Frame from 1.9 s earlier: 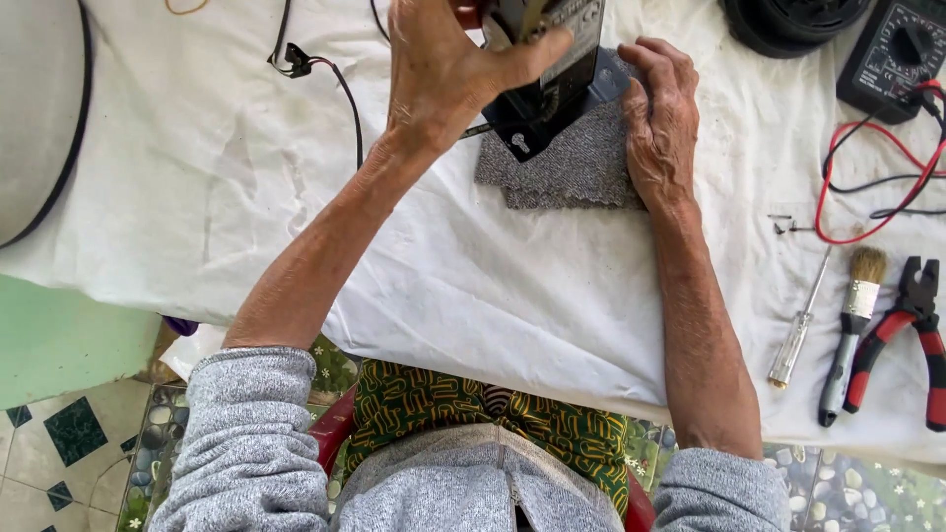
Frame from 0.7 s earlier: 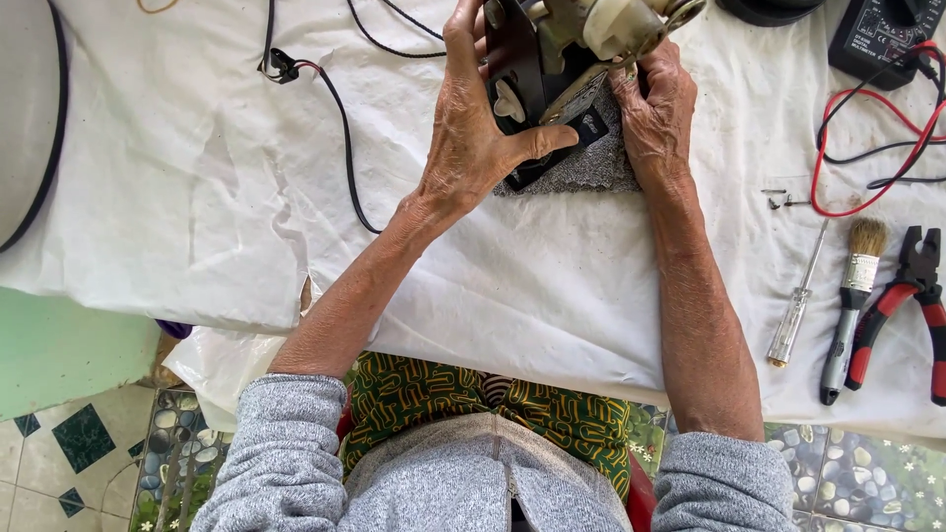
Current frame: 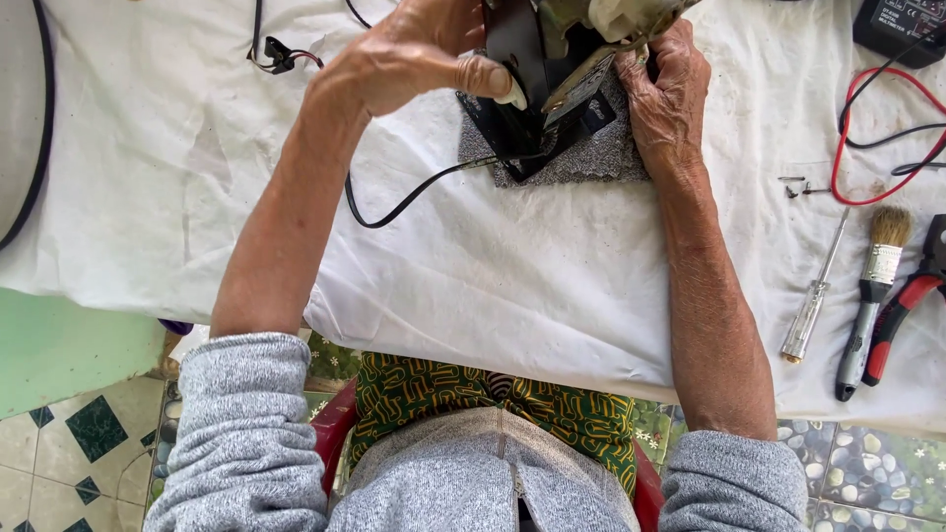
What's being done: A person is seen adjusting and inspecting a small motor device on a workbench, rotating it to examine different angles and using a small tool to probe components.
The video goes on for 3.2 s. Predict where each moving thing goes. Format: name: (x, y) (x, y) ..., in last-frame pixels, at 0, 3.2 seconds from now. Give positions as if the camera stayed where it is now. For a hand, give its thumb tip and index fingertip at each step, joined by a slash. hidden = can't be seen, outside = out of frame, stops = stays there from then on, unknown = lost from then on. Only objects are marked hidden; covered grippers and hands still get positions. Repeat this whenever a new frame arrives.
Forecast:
black motor device with metal bracket: (550, 74) (563, 49)

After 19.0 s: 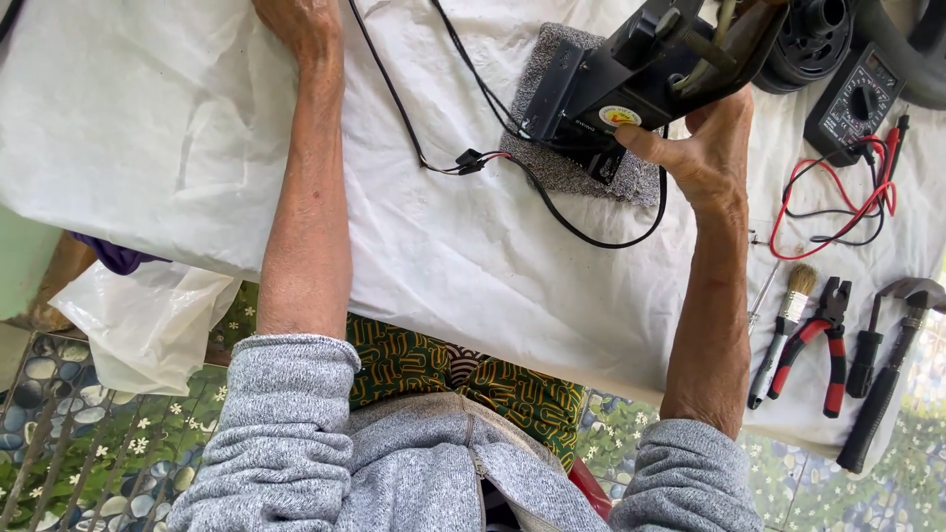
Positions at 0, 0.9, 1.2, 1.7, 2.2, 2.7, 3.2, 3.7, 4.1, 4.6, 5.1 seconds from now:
black motor device with metal bracket: (636, 86) (618, 99) (622, 97) (622, 97) (622, 97) (626, 88) (625, 94) (622, 95) (614, 97) stops
thin black power cord: (495, 103) (495, 103) (495, 103) (543, 139) (548, 136) (593, 164) (604, 168) (614, 172) (592, 182) (581, 187) (576, 189)
right hand: (617, 122)/(655, 61) (648, 136)/(686, 64) (640, 168)/(646, 164) (600, 164)/(606, 151) (614, 157)/(626, 144) (618, 168)/(617, 142) (606, 182)/(600, 184) (618, 182)/(609, 176) (602, 218)/(581, 212) (596, 230)/(581, 224) (593, 231)/(575, 228)

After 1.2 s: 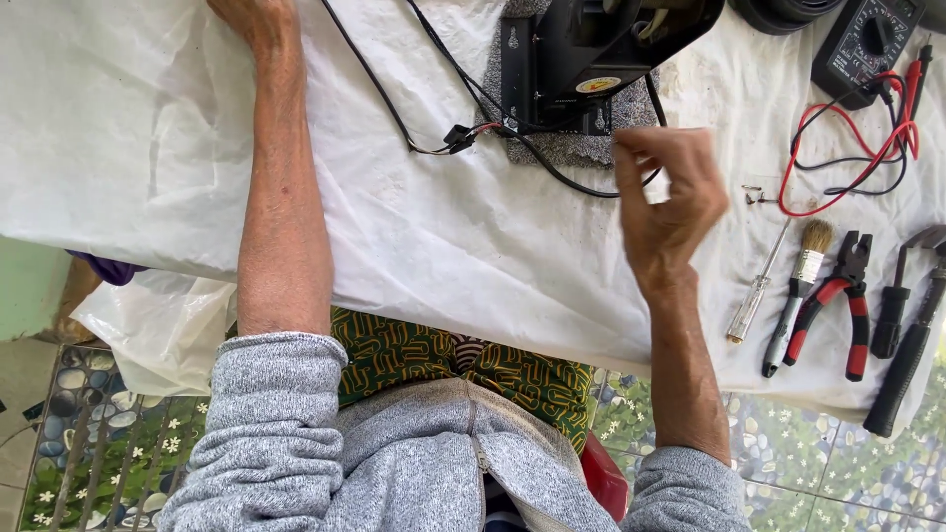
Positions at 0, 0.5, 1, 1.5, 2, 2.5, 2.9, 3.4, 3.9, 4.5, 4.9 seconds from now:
thin black power cord: (482, 95) (519, 114) (527, 110) (576, 135) (585, 139) (596, 141) (573, 155) (561, 162) (556, 164) (588, 179) (592, 147)
right hand: (620, 135)/(625, 130) (576, 135)/(583, 120) (593, 126)/(608, 110) (598, 137)/(598, 109) (585, 153)/(578, 156) (598, 153)/(587, 146) (585, 193)/(561, 188) (580, 205)/(562, 201) (577, 207)/(558, 205) (594, 218)/(575, 219) (627, 190)/(642, 140)

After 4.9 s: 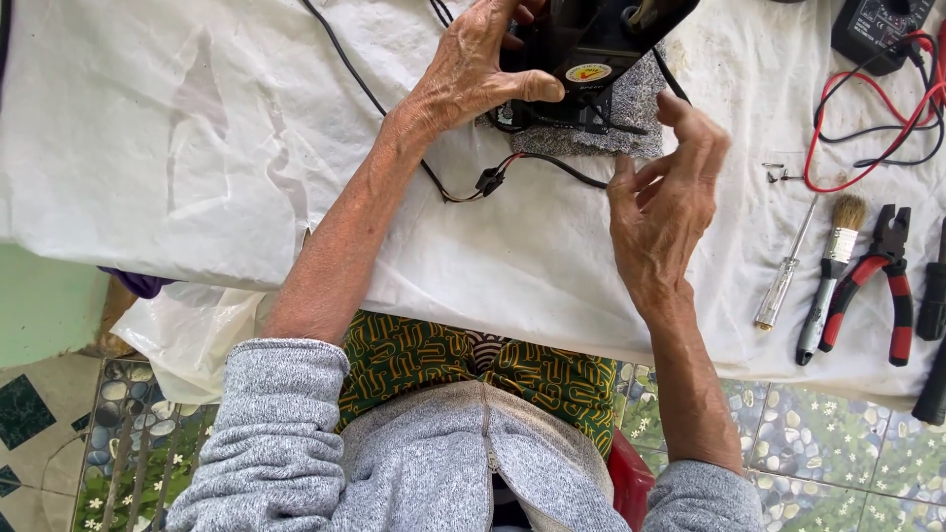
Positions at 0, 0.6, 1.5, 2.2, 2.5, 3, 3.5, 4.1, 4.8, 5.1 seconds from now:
black motor device with metal bracket: (584, 50) (578, 58) (582, 60) (577, 49) (576, 47) (585, 41) (618, 25) (598, 34) stops
thin black power cord: (591, 129) (540, 135) (531, 165) (548, 169) (548, 169) (548, 169) (548, 169) (534, 154) (564, 141) (581, 139)
left hand: (564, 89)/(545, 10) (568, 90)/(542, 1) (571, 89)/(547, 2) (558, 95)/outside (561, 100)/outside (560, 93)/outside (524, 26)/(518, 26) (571, 122)/(546, 122) (563, 93)/(557, 122) (586, 88)/(588, 128)
right hand: (630, 171)/(641, 117) (549, 114)/(532, 129) (547, 173)/(533, 197) (650, 38)/(658, 24) (645, 40)/(650, 16) (577, 80)/outside (588, 8)/outside (562, 26)/outside (568, 28)/outside (569, 28)/outside

